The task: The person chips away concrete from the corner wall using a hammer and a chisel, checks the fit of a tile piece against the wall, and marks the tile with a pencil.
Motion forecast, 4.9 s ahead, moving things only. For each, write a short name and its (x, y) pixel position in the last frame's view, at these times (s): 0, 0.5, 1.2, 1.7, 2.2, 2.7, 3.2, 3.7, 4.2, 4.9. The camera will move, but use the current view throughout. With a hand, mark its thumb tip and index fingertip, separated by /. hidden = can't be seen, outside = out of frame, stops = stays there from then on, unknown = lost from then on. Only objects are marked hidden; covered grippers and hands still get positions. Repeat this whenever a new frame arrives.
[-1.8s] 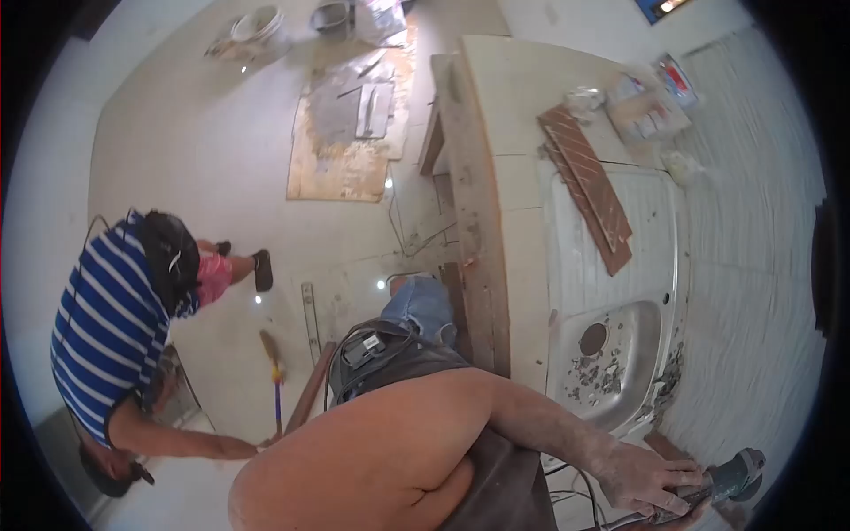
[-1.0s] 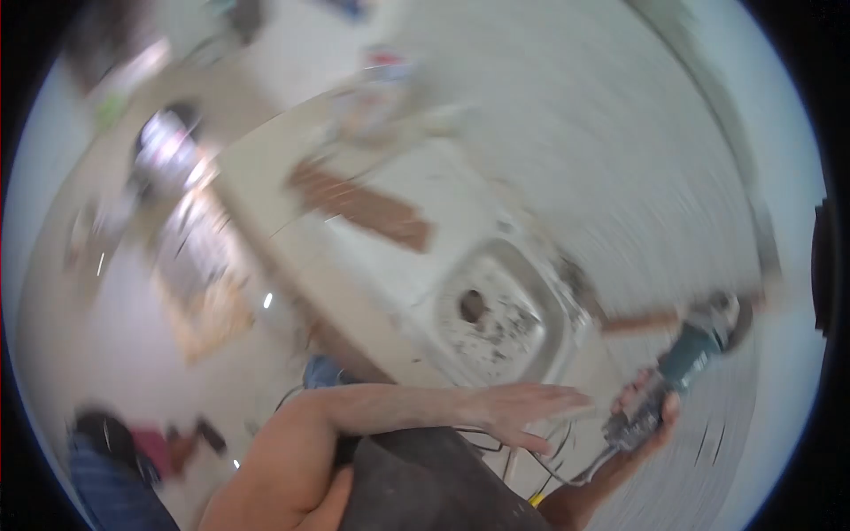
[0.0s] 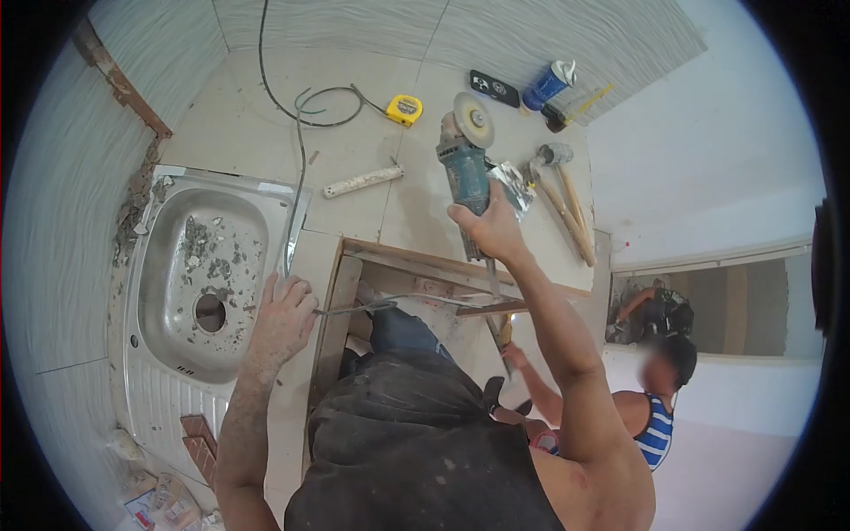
teal angle grinder: (466, 175) (445, 160) (451, 130) (437, 129) (436, 129) (437, 133) (443, 129) (452, 122) stops
white-handled chisel: (363, 182) (363, 182) (363, 182) (363, 182) (358, 155) (354, 128) (329, 295) (246, 360) (188, 338) (88, 184)
claw hammer with wooden handle: (559, 208) (559, 208) (559, 208) (559, 208) (559, 208) (559, 208) (559, 208) (558, 215) (549, 216) (561, 93)
left hand: (311, 317)/(313, 306) (318, 314)/(315, 305) (349, 277)/(345, 261) (387, 201)/(381, 176) (399, 158)/(417, 128) (366, 124)/(358, 96) (303, 279)/(302, 258) (224, 372)/(227, 336) (163, 378)/(171, 350) (57, 196)/(77, 174)
right hand: (455, 210)/(481, 186) (431, 184)/(457, 169) (443, 145)/(471, 139) (434, 148)/(462, 136) (434, 144)/(462, 138) (437, 145)/(461, 140) (433, 157)/(460, 141) (543, 202)/(555, 194) (541, 213)/(554, 207) (584, 64)/(557, 68)

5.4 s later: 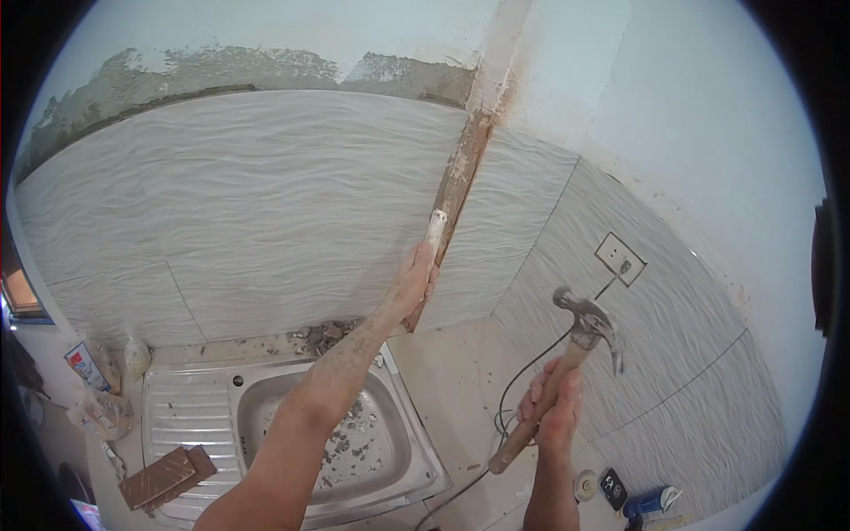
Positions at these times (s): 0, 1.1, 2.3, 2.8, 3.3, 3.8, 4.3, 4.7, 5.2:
white-handled chisel: (432, 242) (442, 238) (447, 222) (446, 213) (454, 208) (448, 205) (456, 194) (460, 192) (458, 186)
claw hammer with wooden handle: (551, 386) (454, 282) (452, 273) (455, 273) (461, 261) (458, 265) (465, 247) stops
left hand: (425, 244)/(438, 256) (426, 257)/(433, 248) (429, 238)/(439, 233) (426, 227)/(437, 227) (435, 228)/(444, 228) (432, 226)/(441, 219) (442, 224)/(445, 214) (448, 221)/(449, 208) (446, 214)/(450, 203)
right hand: (581, 368)/(549, 369) (451, 295)/(460, 286) (450, 279)/(459, 269) (454, 281)/(458, 271) (458, 268)/(465, 260) (455, 271)/(462, 260) (459, 258)/(468, 244) stops

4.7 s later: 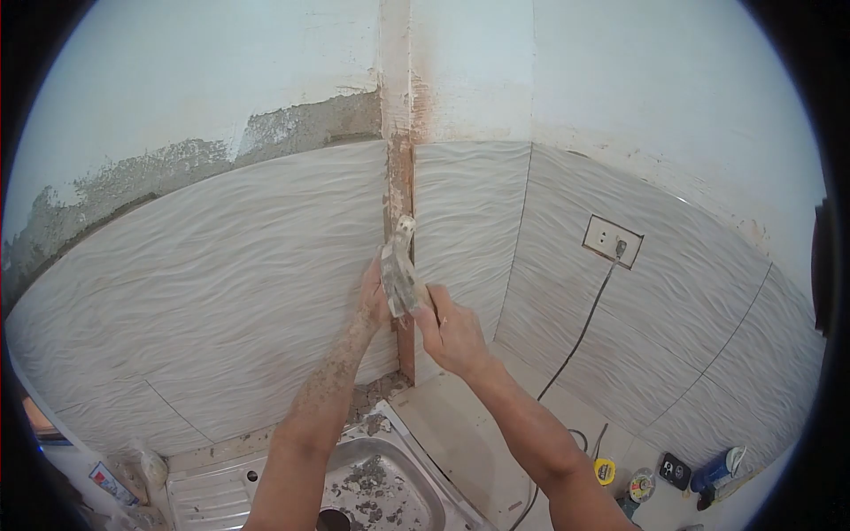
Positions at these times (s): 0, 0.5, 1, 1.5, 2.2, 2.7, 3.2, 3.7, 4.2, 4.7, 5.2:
white-handled chisel: (402, 234) (398, 228) (402, 226) (390, 195) (368, 226) (369, 218) (369, 227) (369, 224) (373, 231) (374, 252) (375, 260)
claw hammer with wooden handle: (417, 295) (413, 296) (418, 294) (410, 270) (487, 333) (431, 271) (417, 278) (416, 282) (414, 292) (386, 302) (380, 307)
left hand: (398, 271)/(398, 254) (394, 264)/(398, 249) (399, 268)/(398, 247) (373, 233)/(391, 225) (364, 238)/(363, 250) (365, 228)/(353, 227) (366, 239)/(355, 232) (364, 238)/(357, 226) (367, 245)/(356, 235) (366, 286)/(357, 274) (379, 288)/(368, 267)
right hand: (415, 310)/(425, 300) (414, 311)/(421, 295) (415, 303)/(423, 291) (409, 288)/(416, 274) (482, 297)/(470, 316) (407, 212)/(409, 236) (397, 225)/(398, 246) (396, 231)/(398, 250) (397, 244)/(397, 263) (380, 302)/(392, 292) (384, 312)/(399, 304)

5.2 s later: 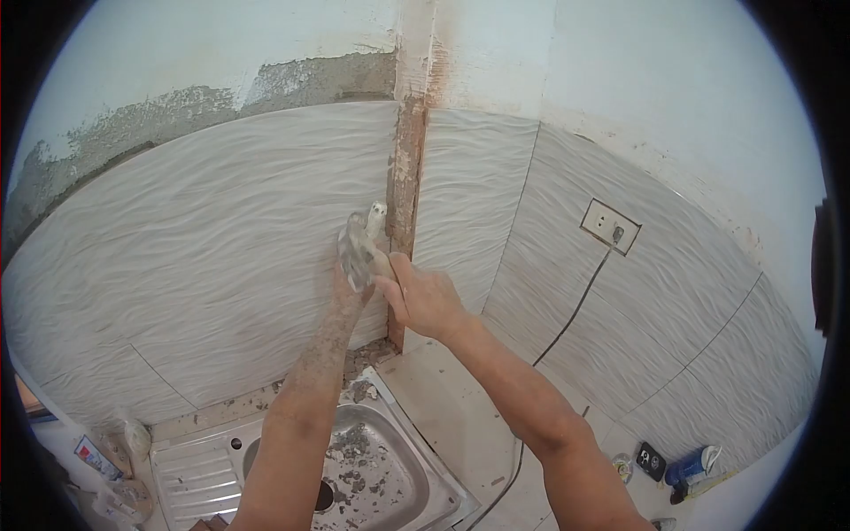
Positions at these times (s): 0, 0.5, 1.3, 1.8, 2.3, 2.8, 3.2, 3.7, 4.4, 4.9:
white-handled chisel: (376, 222) (379, 218) (380, 218) (372, 215) (377, 217) (379, 220) (380, 218) (371, 199) (372, 185) (373, 190)
claw hammer with wooden handle: (381, 268) (389, 268) (390, 260) (380, 255) (379, 262) (381, 260) (386, 249) (435, 252) (427, 227) (445, 236)
left hand: (378, 251)/(368, 228) (379, 248)/(367, 229) (378, 248)/(372, 238) (379, 251)/(371, 237) (380, 237)/(368, 221) (398, 256)/(384, 234) (387, 252)/(379, 239) (371, 212)/(363, 213) (370, 202)/(354, 203) (373, 206)/(358, 205)
right hand: (386, 273)/(400, 267) (389, 276)/(404, 270) (391, 267)/(404, 259) (383, 265)/(396, 259) (385, 267)/(397, 257) (386, 266)/(403, 255) (385, 266)/(399, 251) (417, 225)/(421, 228) (407, 194)/(415, 210) (409, 200)/(430, 217)

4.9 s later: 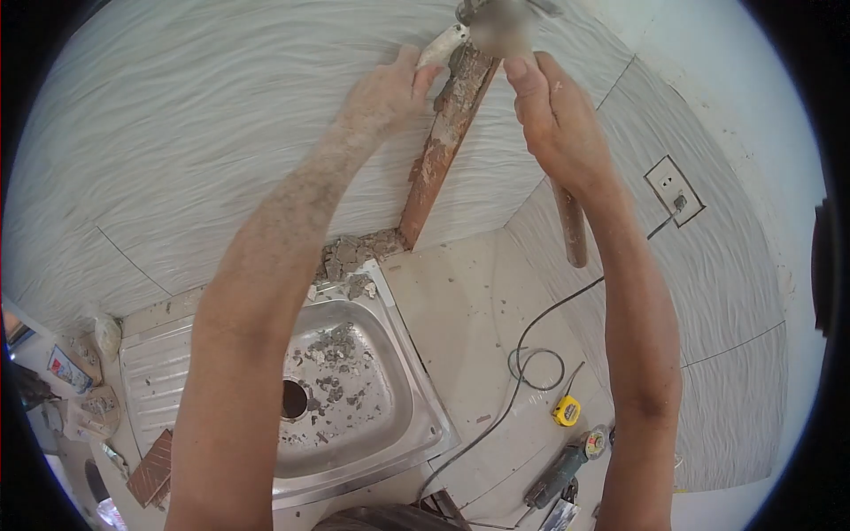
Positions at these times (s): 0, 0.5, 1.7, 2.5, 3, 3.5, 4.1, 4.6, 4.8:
white-handled chisel: (440, 48) (443, 49) (431, 61) (435, 54) (422, 119) outside outside outside outside
claw hammer with wooden handle: (542, 122) (526, 148) (524, 135) (521, 141) (523, 258) outside outside outside outside
left hand: (437, 65)/(413, 63) (441, 65)/(417, 52) (427, 81)/(411, 67) (430, 72)/(418, 47) (412, 152)/(383, 144) outside outside outside outside
right hand: (514, 60)/(522, 94) (520, 64)/(507, 97) (492, 78)/(506, 103) (512, 77)/(500, 102) (528, 212)/(500, 217) outside outside outside outside

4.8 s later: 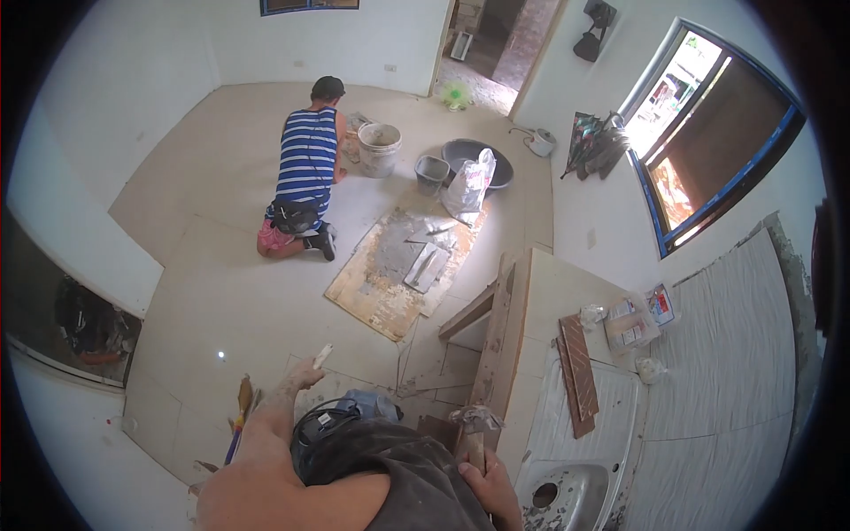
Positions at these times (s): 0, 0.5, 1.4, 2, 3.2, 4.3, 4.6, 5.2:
white-handled chisel: (320, 358) (327, 371) (396, 369) (379, 352) (310, 361) (313, 346) (367, 275) (641, 499)
claw hammer with wooden handle: (474, 462) (474, 492) (491, 520) (500, 475) (435, 408) (445, 417) (500, 467) outside
left hand: (321, 374)/(315, 368) (330, 386)/(324, 379) (390, 384)/(385, 377) (375, 366)/(370, 360) (315, 372)/(311, 369) (321, 358)/(315, 354) (376, 290)/(370, 291) (633, 499)/(630, 494)
right hand: (463, 466)/(467, 459) (462, 497)/(467, 489) (477, 517)/(485, 511) (483, 476)/(488, 472) (422, 416)/(428, 413) (432, 425)/(437, 422) (497, 467)/(498, 462) outside

